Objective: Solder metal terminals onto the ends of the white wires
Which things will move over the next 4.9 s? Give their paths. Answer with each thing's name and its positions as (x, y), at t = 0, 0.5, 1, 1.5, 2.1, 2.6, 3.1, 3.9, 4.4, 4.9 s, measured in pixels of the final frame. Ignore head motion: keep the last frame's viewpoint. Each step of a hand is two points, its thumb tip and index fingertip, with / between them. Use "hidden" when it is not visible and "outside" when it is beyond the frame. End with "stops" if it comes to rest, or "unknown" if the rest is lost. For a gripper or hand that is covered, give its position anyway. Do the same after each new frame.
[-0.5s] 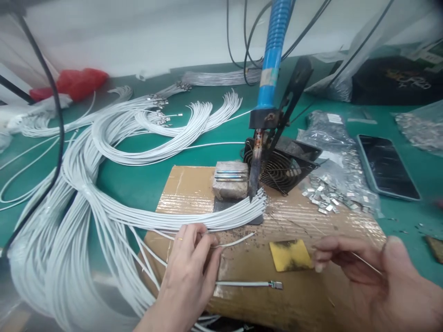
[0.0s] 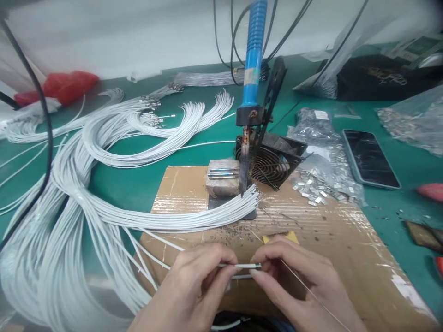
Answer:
thin solder wire: (305, 286) (302, 279) (299, 271) (300, 275) (306, 272) (310, 269) (271, 256) (389, 252) (349, 256) (315, 260)
white wire with connector: (242, 267) (256, 275) (242, 245) (243, 249) (229, 259) (231, 266) (243, 247) (226, 249) (225, 246) (226, 244)
small metal terminal: hidden hidden hidden hidden hidden hidden hidden hidden (317, 210) (274, 235)
left hand: (231, 267)/(238, 277) (257, 273)/(249, 284) (250, 240)/(241, 261) (253, 243)/(240, 263) (259, 252)/(242, 268) (257, 253)/(248, 272) (256, 238)/(243, 247) (256, 236)/(245, 247) (253, 235)/(242, 240) (252, 232)/(245, 239)

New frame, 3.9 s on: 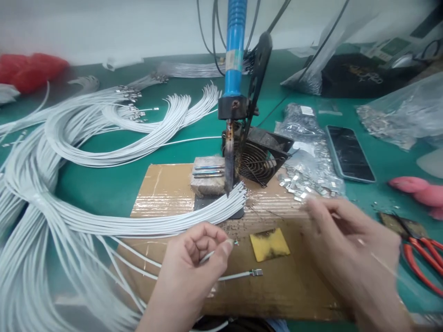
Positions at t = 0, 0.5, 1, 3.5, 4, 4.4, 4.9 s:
thin solder wire: (367, 247) (331, 253) (299, 258) hidden hidden hidden (325, 258)
yellow sponge: (269, 244) (269, 244) (269, 244) (269, 244) (269, 244) (269, 244) (248, 211)
red-handled pliers: (419, 251) (419, 251) hidden hidden hidden (374, 230) (374, 230)
white wire with connector: (210, 255) (209, 251) (209, 249) (205, 285) (201, 281) (201, 267) (191, 239)
small metal terminal: hidden (301, 206) (259, 236) (285, 220) stops
left hand: (240, 239)/(230, 251) (238, 237)/(227, 243) (237, 235)/(229, 243) (240, 270)/(238, 276) (237, 259)/(232, 271) (234, 243)/(223, 257) (215, 219)/(212, 232)
right hand: (307, 204)/(306, 215) (303, 216)/(303, 212) (259, 236)/(259, 240) unknown

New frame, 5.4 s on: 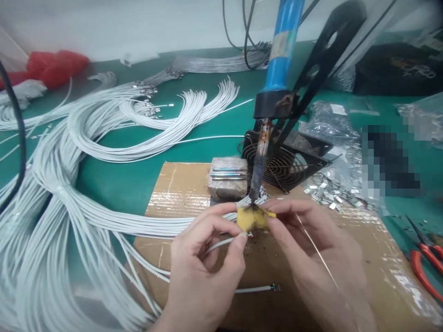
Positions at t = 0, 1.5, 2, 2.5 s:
thin solder wire: (316, 249) hidden (310, 290) (316, 265)
yellow sponge: (255, 219) (277, 253) stops
white wire with connector: (221, 243) (226, 261) (229, 265) (230, 263)
left hand: (241, 234)/(245, 240) (259, 242)/(249, 250) (261, 248)/(255, 256) (269, 246)/(253, 256)

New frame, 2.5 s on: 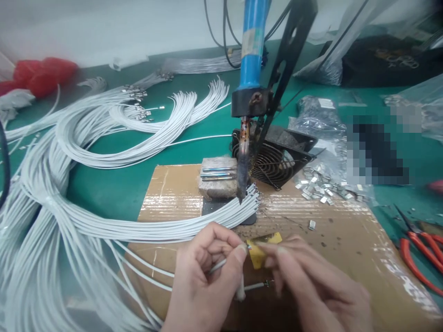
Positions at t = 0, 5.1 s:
white wire with connector: (219, 265) (214, 213)
left hand: (257, 245)/(242, 256) (237, 209)/(235, 212)

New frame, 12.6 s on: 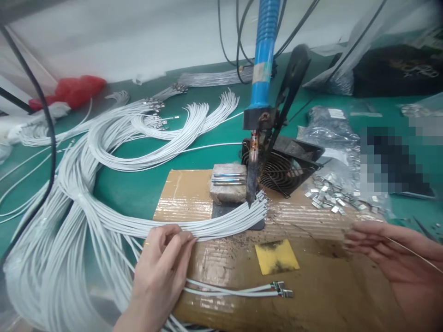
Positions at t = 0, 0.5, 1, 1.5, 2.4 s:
thin solder wire: hidden (407, 258) (374, 278) (331, 302) hidden
white wire with connector: hidden hidden (244, 295) (261, 267) (241, 295)
left hand: (184, 240)/(193, 239) (170, 251)/(188, 250) (282, 289)/(276, 305) (274, 258)/(262, 284) (299, 287)/(261, 299)

